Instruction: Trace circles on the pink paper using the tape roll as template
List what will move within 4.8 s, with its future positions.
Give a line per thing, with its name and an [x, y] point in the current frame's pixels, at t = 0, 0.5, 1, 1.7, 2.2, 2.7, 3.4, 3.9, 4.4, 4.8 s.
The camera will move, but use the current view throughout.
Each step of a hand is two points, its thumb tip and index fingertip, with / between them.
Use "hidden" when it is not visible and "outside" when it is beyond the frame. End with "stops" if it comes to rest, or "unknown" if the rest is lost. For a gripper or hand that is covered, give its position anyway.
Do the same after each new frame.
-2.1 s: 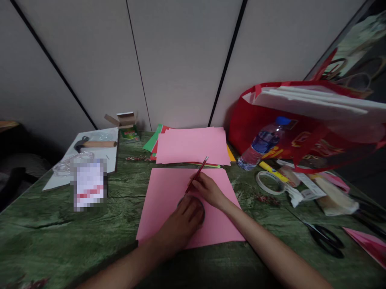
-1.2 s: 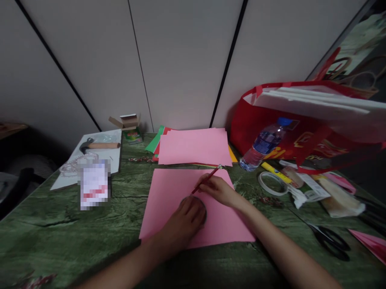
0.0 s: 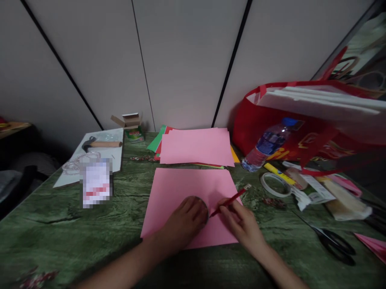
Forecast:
red pencil: [229, 201] [240, 210] [238, 209] [236, 232] [229, 263] [226, 263] [230, 264] [241, 241] [226, 266] [214, 271]
left hand: [205, 223]/[209, 210] [207, 223]/[209, 218] [200, 215]/[200, 227] [199, 214]/[200, 227] [197, 216]/[199, 226] [196, 214]/[203, 224] [196, 216]/[201, 226] [195, 216]/[201, 225] [195, 212]/[207, 221] [196, 211]/[205, 218]
right hand: [222, 208]/[218, 207] [227, 205]/[223, 204] [224, 205]/[220, 207] [221, 222]/[219, 228] [212, 242]/[207, 245] [208, 251]/[201, 246] [216, 246]/[209, 251] [225, 230]/[222, 234] [210, 254]/[206, 255] [204, 265]/[196, 259]

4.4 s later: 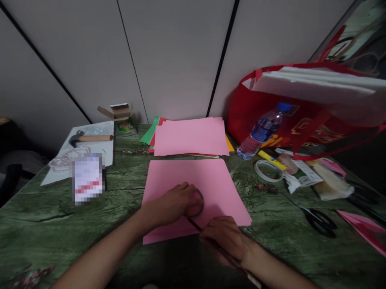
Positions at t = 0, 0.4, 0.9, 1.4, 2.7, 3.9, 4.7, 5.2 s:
red pencil: [220, 250] [208, 255] [205, 251] [250, 198] [165, 182] [198, 163] stops
left hand: [190, 201]/[202, 210] [191, 200]/[199, 207] [192, 202]/[198, 208] [197, 204]/[196, 216] [186, 216]/[201, 200] [183, 209]/[193, 215] [178, 212]/[184, 213] unknown
right hand: [205, 240]/[201, 241] [199, 251]/[191, 245] [197, 243]/[190, 239] [239, 191]/[233, 190] [165, 187]/[164, 189] [193, 161]/[198, 166] stops

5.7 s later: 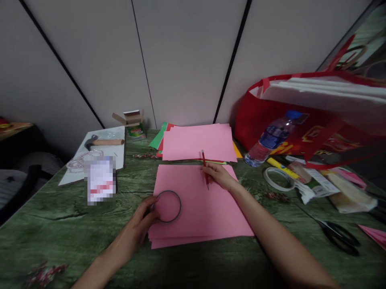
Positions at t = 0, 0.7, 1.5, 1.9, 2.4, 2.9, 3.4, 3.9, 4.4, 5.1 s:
red pencil: [206, 170] [205, 171] [188, 190] [189, 186] [189, 176] [188, 177] [175, 171] [171, 176] [175, 174] [205, 187]
right hand: [201, 168]/[206, 173] [201, 169]/[204, 173] [181, 187]/[185, 190] [182, 183]/[185, 186] [185, 174]/[187, 176] [186, 174]/[187, 177] [170, 174]/[173, 173] [168, 178]/[167, 176] [172, 176]/[172, 174] [196, 188]/[198, 189]

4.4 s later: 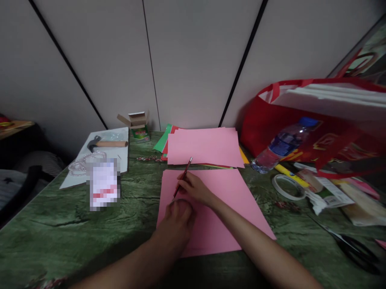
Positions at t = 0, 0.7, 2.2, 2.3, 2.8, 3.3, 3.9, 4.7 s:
red pencil: [182, 179] [215, 194] [213, 283] [212, 284] [221, 271] [208, 282] [193, 282] [188, 281]
left hand: [184, 224]/[193, 214] [180, 222]/[188, 218] [179, 221]/[190, 221] [181, 221]/[191, 221] [179, 220]/[190, 223] [178, 221]/[189, 223] [180, 219]/[190, 223] [179, 220]/[192, 219]
right hand: [179, 182]/[179, 180] [206, 195]/[206, 196] [200, 260]/[192, 261] [200, 260]/[192, 261] [209, 254]/[200, 255] [195, 261]/[188, 261] [184, 262]/[179, 261] [181, 269]/[175, 262]

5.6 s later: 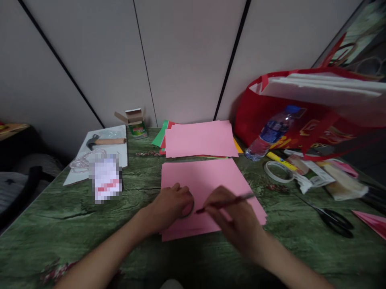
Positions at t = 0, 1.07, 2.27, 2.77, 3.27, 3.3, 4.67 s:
red pencil: [225, 203] [152, 188] [244, 157] [236, 162] [238, 160] [238, 159] [198, 150]
left hand: [182, 206]/[189, 208] [186, 214]/[194, 205] [178, 211]/[191, 206] [175, 214]/[193, 203] [175, 214]/[194, 203] [176, 214]/[193, 203] [181, 218]/[191, 193]
right hand: [206, 205]/[203, 210] [152, 191]/[149, 196] [244, 166]/[238, 166] [237, 169]/[233, 169] [236, 166]/[236, 162] [236, 166]/[236, 162] [194, 158]/[193, 149]

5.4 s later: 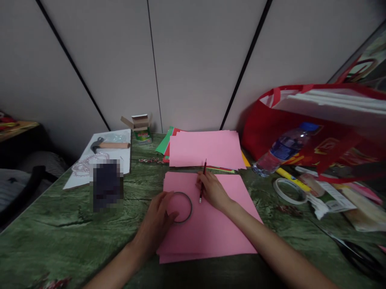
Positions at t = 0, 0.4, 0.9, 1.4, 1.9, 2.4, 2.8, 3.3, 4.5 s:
red pencil: [203, 181] [203, 184] [203, 187] [200, 226] [201, 207] [202, 195] [195, 208] [196, 209] [198, 211]
thin grey tape roll: [179, 207] [179, 213] [179, 213] [181, 223] [180, 207] [181, 214] [180, 207] [178, 202] [180, 201]
pink paper sheets: [209, 213] [208, 214] [209, 218] [212, 227] [211, 224] [212, 228] [214, 228] [214, 225] [214, 225]
left hand: [171, 209]/[174, 193] [146, 184]/[141, 167] [163, 202]/[160, 179] [163, 245]/[163, 186] [168, 231]/[170, 177] [167, 226]/[169, 178] [166, 229]/[167, 177] [166, 231]/[163, 179] [175, 218]/[184, 210]
right hand: [200, 183]/[197, 183] [201, 185]/[197, 185] [201, 188]/[196, 189] [193, 260]/[189, 226] [193, 222]/[191, 213] [197, 223]/[195, 198] [185, 226]/[185, 213] [189, 216]/[185, 212] [188, 215]/[186, 214]

